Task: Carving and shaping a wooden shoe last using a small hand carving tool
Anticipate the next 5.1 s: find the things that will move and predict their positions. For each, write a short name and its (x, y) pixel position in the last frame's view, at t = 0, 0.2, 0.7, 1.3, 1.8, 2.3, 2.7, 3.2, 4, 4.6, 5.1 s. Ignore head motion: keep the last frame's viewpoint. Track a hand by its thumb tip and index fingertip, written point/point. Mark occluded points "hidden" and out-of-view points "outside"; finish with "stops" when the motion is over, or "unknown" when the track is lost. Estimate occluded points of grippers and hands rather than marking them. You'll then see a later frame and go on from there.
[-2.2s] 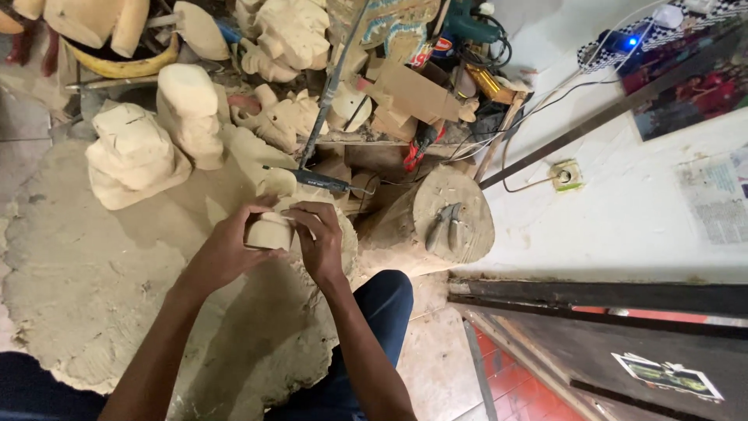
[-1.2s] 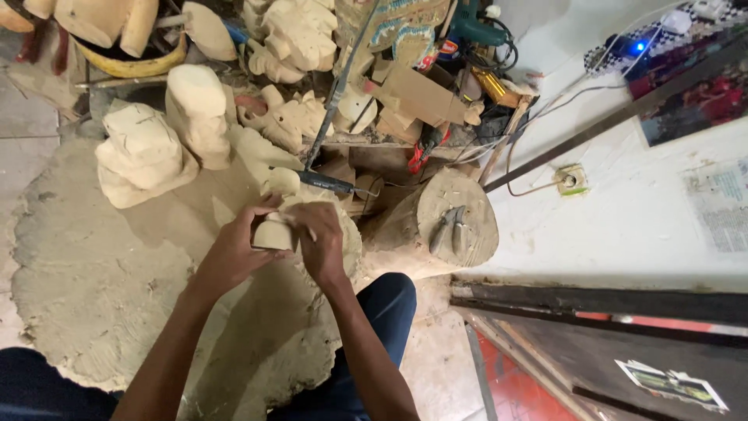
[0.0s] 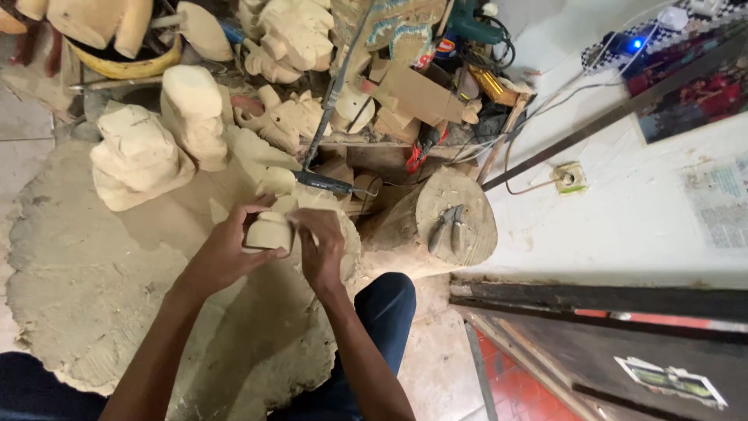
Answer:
small folded piece of sandpaper: (292, 222) (285, 223) (284, 222) (297, 234) (290, 232) (281, 227) (280, 218) (280, 215) (272, 223) (268, 219) (268, 218)
right hand: (301, 219)/(290, 218) (293, 220)/(285, 218) (295, 220)/(284, 218) (302, 238)/(299, 234) (292, 230)/(300, 226) (282, 230)/(284, 227) (287, 225)/(283, 218) (293, 218)/(283, 213) (274, 228)/(268, 218) (267, 234)/(269, 222) (267, 243)/(271, 219)

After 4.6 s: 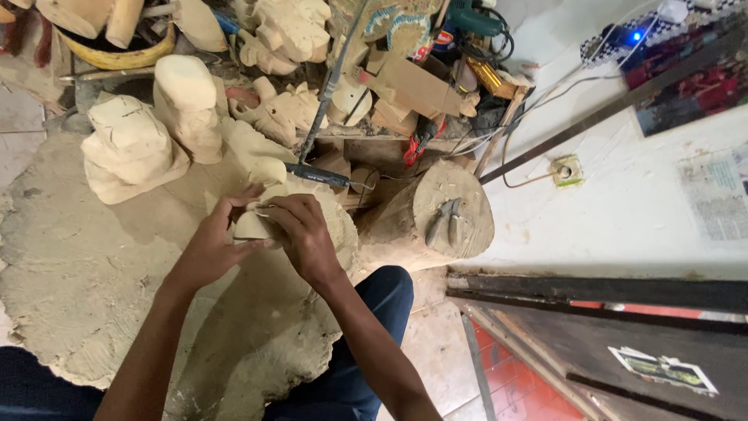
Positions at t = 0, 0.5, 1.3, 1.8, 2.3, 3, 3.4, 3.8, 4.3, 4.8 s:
small folded piece of sandpaper: (262, 210) (262, 210) (277, 223) (278, 225) (275, 219) (275, 228) (283, 226) (276, 234) (271, 230) (274, 227)
left hand: (277, 241)/(257, 204) (281, 243)/(261, 205) (273, 240)/(255, 201) (268, 243)/(249, 204) (277, 240)/(252, 200) (281, 242)/(278, 199) (279, 241)/(275, 196) (280, 242)/(267, 198) stops
right hand: (261, 226)/(263, 214) (261, 235)/(265, 211) (279, 222)/(275, 223) (279, 224)/(274, 223) (278, 222)/(271, 214) (276, 233)/(266, 232) (285, 221)/(279, 219) (281, 236)/(276, 236) (273, 229)/(272, 231) (275, 225)/(266, 220)

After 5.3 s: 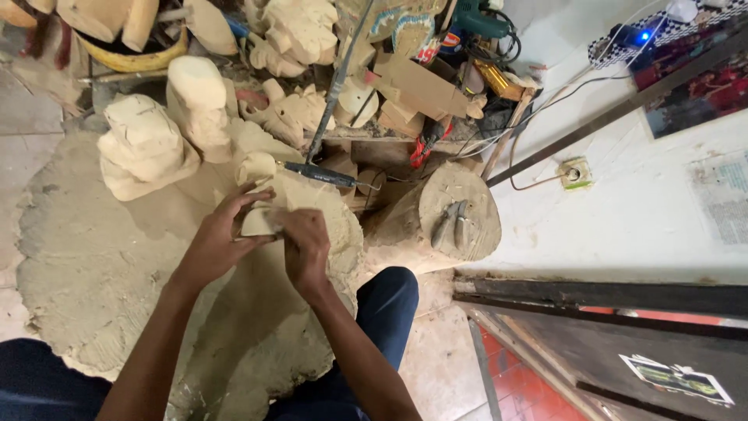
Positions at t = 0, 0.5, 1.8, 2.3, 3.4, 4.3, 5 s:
small folded piece of sandpaper: (275, 219) (279, 220) (267, 231) (271, 231) (286, 227) stops
right hand: (279, 221)/(271, 219) (282, 222)/(285, 220) (272, 229)/(260, 230) (278, 230)/(267, 229) (291, 227)/(281, 227) stops

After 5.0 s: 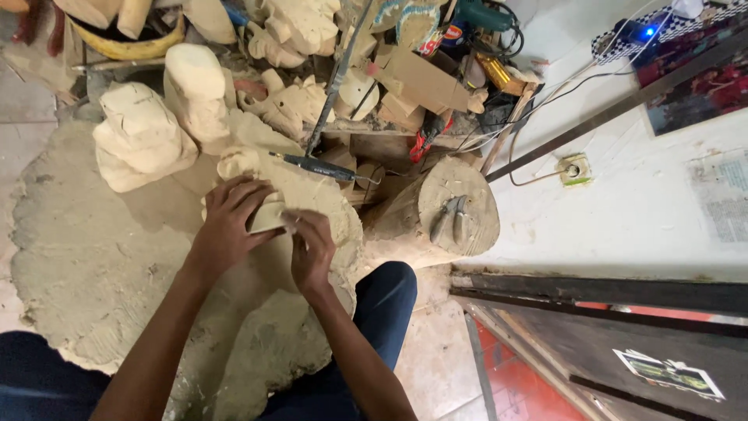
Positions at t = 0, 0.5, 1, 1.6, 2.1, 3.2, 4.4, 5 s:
small folded piece of sandpaper: (289, 220) (304, 210) (293, 215) (276, 233) (269, 234) (288, 218) (271, 230) (278, 231)
left hand: (282, 231)/(275, 187) (280, 232)/(269, 191) (265, 236)/(265, 181) (263, 238)/(264, 187) (262, 238)/(265, 188) (265, 237)/(263, 187) (267, 246)/(258, 189) (254, 237)/(268, 187)
right hand: (293, 220)/(282, 215) (306, 213)/(300, 206) (300, 218)/(291, 213) (284, 232)/(277, 232) (274, 234)/(269, 235) (294, 218)/(288, 218) (272, 236)/(267, 234) (277, 231)/(269, 234)

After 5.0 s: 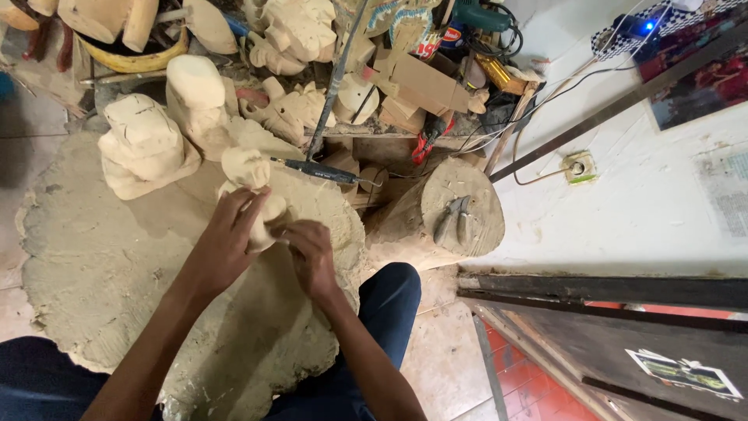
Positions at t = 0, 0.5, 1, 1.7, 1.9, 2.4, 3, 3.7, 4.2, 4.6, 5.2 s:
small folded piece of sandpaper: (279, 234) (288, 234) (289, 232) (290, 228) (296, 229) (277, 235) (283, 230) (287, 232) (284, 236) (292, 225) (289, 214)
left hand: (255, 241)/(268, 191) (257, 244)/(282, 199) (252, 239)/(276, 200) (254, 243)/(281, 201) (252, 238)/(279, 199) (264, 243)/(276, 189) (270, 247)/(271, 180) (272, 248)/(270, 186) (275, 249)/(268, 185) (276, 250)/(285, 181) (277, 252)/(281, 196)
right hand: (278, 234)/(271, 238) (287, 235)/(283, 236) (287, 234)/(284, 235) (291, 231)/(288, 229) (296, 234)/(293, 230) (282, 241)/(272, 236) (287, 235)/(277, 237) (280, 233)/(272, 225) (282, 236)/(276, 237) (295, 227)/(287, 221) (294, 219)/(284, 216)

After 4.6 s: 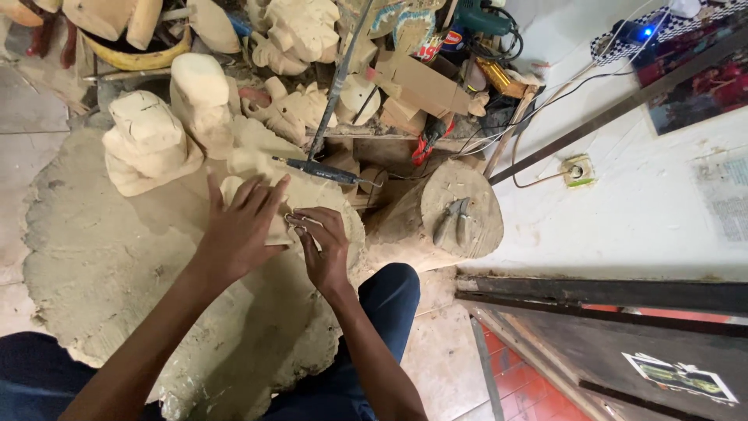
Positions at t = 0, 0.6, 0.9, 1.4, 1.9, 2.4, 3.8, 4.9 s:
small carved wooden figure: (259, 200) (259, 205) (263, 207) (262, 207) (257, 205) (255, 207) (267, 210) (272, 210)
small folded piece of sandpaper: (294, 225) (292, 213) (301, 213) (301, 218) (293, 222) (281, 227) (307, 215) (313, 213)
left hand: (278, 249)/(288, 181) (279, 251)/(283, 195) (284, 248)/(289, 194) (280, 246)/(286, 192) (281, 249)/(274, 183) (283, 250)/(283, 188) (280, 251)/(276, 186) (284, 254)/(288, 190)
right hand: (297, 226)/(290, 220) (296, 218)/(287, 215) (303, 217)/(293, 213) (303, 220)/(297, 221) (290, 221)/(285, 224) (282, 227)/(279, 226) (312, 211)/(306, 212) (311, 209)/(303, 209)

